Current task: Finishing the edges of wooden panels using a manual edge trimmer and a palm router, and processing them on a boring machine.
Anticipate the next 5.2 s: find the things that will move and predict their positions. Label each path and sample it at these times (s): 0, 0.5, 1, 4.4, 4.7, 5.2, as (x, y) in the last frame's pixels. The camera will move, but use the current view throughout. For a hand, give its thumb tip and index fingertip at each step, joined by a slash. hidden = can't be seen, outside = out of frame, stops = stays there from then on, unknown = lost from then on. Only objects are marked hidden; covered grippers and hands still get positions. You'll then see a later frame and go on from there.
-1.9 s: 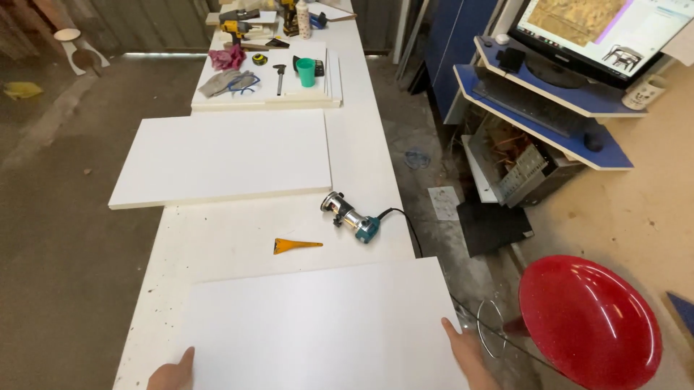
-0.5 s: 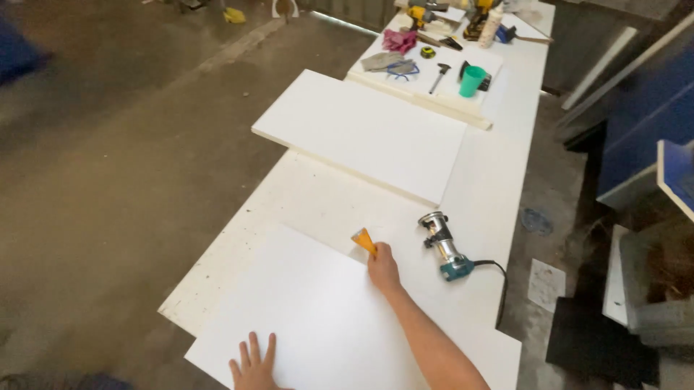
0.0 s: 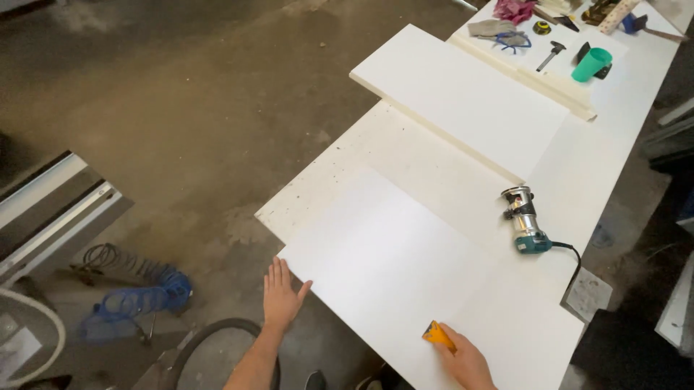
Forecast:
yellow manual edge trimmer: (442, 338) (327, 301) outside (577, 322) (546, 302) (494, 263)
right hand: (442, 344)/(441, 324) (318, 311)/(329, 295) outside (574, 323)/(571, 305) (547, 304)/(539, 288) (492, 263)/(488, 250)

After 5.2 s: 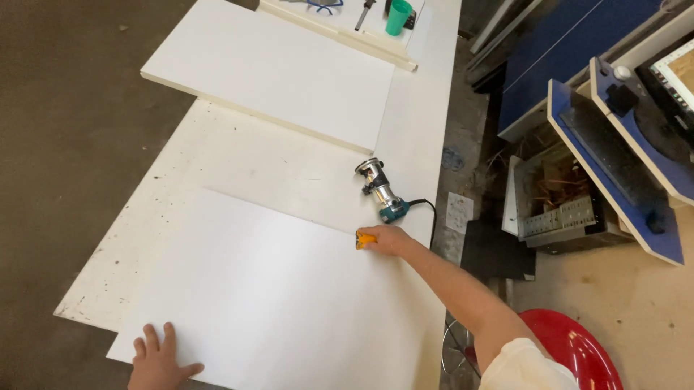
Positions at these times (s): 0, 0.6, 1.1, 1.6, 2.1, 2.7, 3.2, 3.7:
yellow manual edge trimmer: (369, 239) (320, 220) (270, 206) (225, 192) (197, 188) (164, 250) (134, 297) (124, 323)
left hand: (201, 365)/(165, 323) (208, 364)/(173, 323) (209, 366)/(175, 324) (203, 366)/(174, 323) (197, 365)/(172, 323) (199, 362)/(169, 318) outside outside
right hand: (365, 244)/(359, 230) (314, 226)/(310, 213) (265, 211)/(260, 203) (219, 197)/(215, 188) (189, 195)/(185, 189) (164, 256)/(154, 259) (133, 304)/(124, 308) (127, 328)/(111, 334)

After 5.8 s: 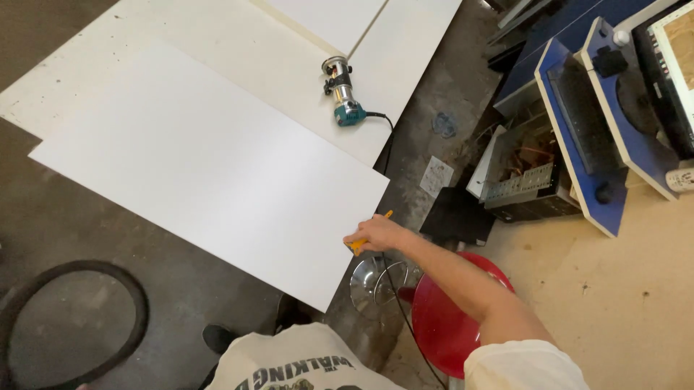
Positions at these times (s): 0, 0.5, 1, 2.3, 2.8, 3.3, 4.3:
yellow manual edge trimmer: (359, 244) (344, 290) (338, 306) (236, 255) (187, 225) (121, 201) (58, 166)
right hand: (359, 253)/(343, 243) (342, 298)/(325, 283) (334, 311)/(326, 295) (223, 265)/(225, 242) (173, 237)/(177, 215) (117, 203)/(123, 204) (42, 167)/(61, 158)

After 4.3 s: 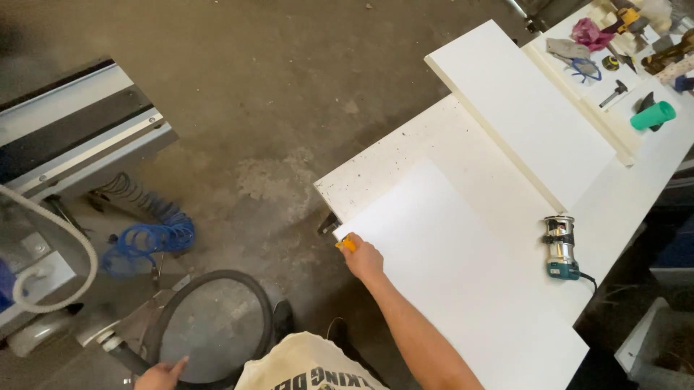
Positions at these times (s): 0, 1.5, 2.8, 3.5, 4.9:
yellow manual edge trimmer: (349, 246) (353, 303) outside outside (510, 240)
left hand: (188, 355)/(173, 378) (301, 250)/(295, 270) (363, 267)/(362, 274) outside unknown
right hand: (344, 246)/(349, 237) (343, 307)/(353, 294) outside outside (511, 247)/(511, 246)

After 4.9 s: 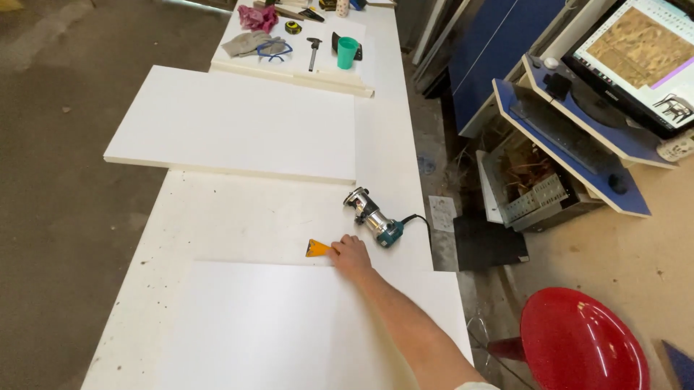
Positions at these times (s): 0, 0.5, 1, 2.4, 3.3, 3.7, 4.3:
teal and silver palm router: (373, 218) (390, 209) (527, 337) outside outside stops
right hand: (334, 249)/(335, 244) (388, 225)/(397, 205) (513, 338)/(514, 310) outside outside stops

